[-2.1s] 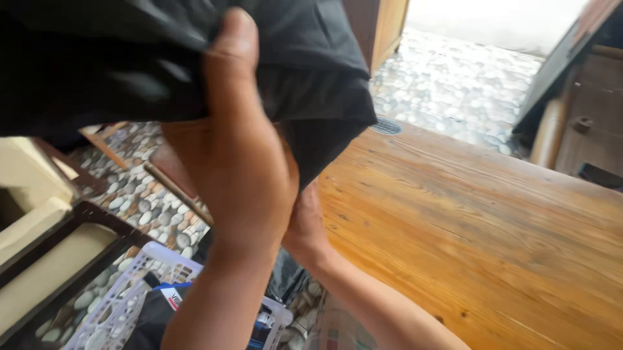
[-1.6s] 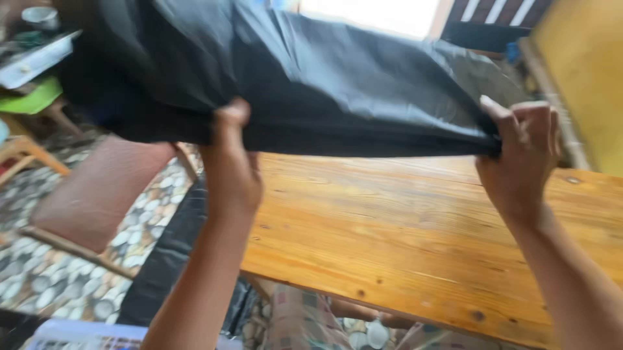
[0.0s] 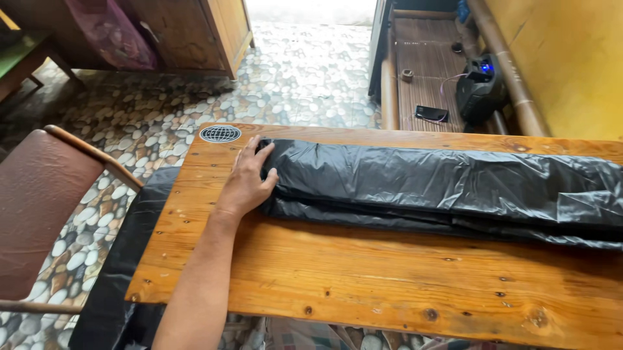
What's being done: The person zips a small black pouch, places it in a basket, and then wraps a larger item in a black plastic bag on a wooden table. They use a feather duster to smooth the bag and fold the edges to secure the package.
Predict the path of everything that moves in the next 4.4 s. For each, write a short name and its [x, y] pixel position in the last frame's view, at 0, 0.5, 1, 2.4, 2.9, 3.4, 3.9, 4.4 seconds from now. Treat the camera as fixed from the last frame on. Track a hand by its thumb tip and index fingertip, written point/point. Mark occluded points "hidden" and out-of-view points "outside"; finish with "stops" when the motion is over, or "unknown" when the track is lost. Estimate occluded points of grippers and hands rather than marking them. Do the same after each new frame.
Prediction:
folded black plastic raincoat: [458, 192] [452, 191] [434, 192] [422, 191] [425, 208] [431, 212] [433, 202] [427, 203]
feather duster with green handle: hidden [306, 197] [382, 204] outside stops
left hand: [275, 171]/[274, 145] [262, 162]/[261, 154] [259, 154]/[255, 133] [290, 181]/[307, 167] [315, 224]/[320, 186] [292, 197]/[308, 186] [298, 136]/[288, 107] [315, 167]/[309, 147]

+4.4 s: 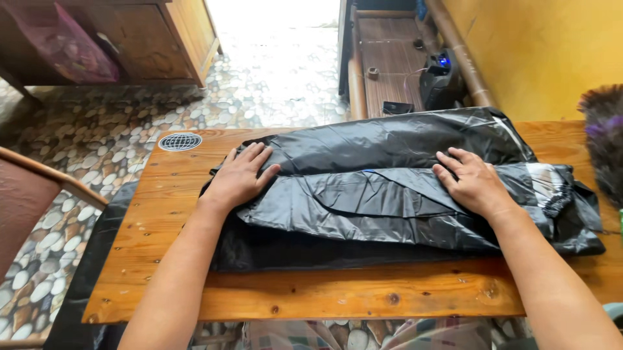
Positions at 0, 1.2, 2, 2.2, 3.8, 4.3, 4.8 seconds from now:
folded black plastic raincoat: [389, 192] [392, 189] [399, 186] [396, 189] [372, 191] [391, 188] [383, 191]
feather duster with green handle: [607, 146] hidden [259, 227] [281, 216] [385, 166] [331, 174] [444, 188]
left hand: [278, 167]/[271, 148] [243, 168]/[234, 154] [218, 154]/[213, 157] [222, 158]/[223, 148] [224, 163]/[220, 152] [221, 160]/[222, 154] [208, 151]/[217, 156]

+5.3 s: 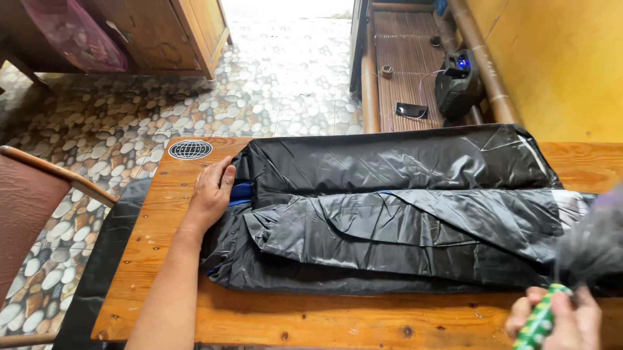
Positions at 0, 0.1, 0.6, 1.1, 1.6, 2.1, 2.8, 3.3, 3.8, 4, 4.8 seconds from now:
folded black plastic raincoat: [404, 210] [407, 210] [396, 210] [407, 208] [399, 211] [399, 206] [391, 208] [388, 206] [389, 207] [390, 208] [405, 208]
feather duster with green handle: [589, 251] [542, 215] [432, 216] [505, 223] [606, 232] [585, 221] [622, 223] outside [448, 211] [458, 216] [468, 213]
left hand: [232, 170]/[231, 159] [234, 171]/[230, 158] [229, 173]/[223, 157] [238, 180]/[232, 160] [235, 179]/[227, 157] [323, 250]/[323, 216] [377, 191]/[365, 195] [357, 168]/[375, 148] [379, 182]/[372, 169] [376, 185]/[367, 171] [272, 173]/[264, 148]
right hand: [552, 296]/[569, 275] [506, 302]/[520, 275] [470, 300]/[462, 275] unknown

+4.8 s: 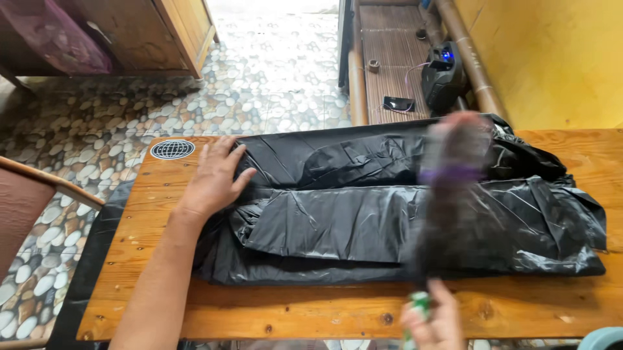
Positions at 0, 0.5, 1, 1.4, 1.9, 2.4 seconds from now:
folded black plastic raincoat: [389, 202] [393, 204] [389, 204] [385, 202] [391, 202] [385, 184]
feather duster with green handle: [448, 204] [461, 205] [471, 207] [617, 239] outside outside
left hand: [255, 173]/[247, 148] [238, 167]/[238, 147] [256, 183]/[258, 158] [332, 264]/[340, 233] [334, 206]/[327, 219] [318, 139]/[317, 146]
right hand: [418, 288]/[424, 301] [421, 294]/[438, 268] [483, 299]/[486, 269] [569, 292]/[582, 280] [576, 303]/[590, 292] [568, 304]/[592, 287]

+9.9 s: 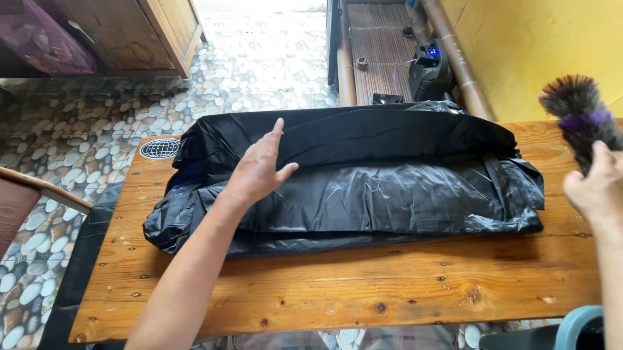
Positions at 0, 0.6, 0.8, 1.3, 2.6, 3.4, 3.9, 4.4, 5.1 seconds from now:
folded black plastic raincoat: [350, 177] [348, 177] [350, 181] [366, 196] stops
left hand: [295, 166]/[279, 120] [312, 217]/[303, 195] [311, 227]/[303, 193] [341, 219]/[330, 205] [259, 166]/[238, 136] [232, 138]/[221, 150] [231, 140]/[227, 141] [239, 146]/[216, 151] [266, 166]/[261, 152]
right hand: [578, 175]/[598, 144] [453, 172]/[454, 149] [453, 191]/[453, 170] [451, 163]/[436, 129] [462, 182]/[469, 154] [480, 134]/[494, 150] [484, 127]/[494, 146] [480, 137]/[501, 141] [435, 163]/[445, 138]

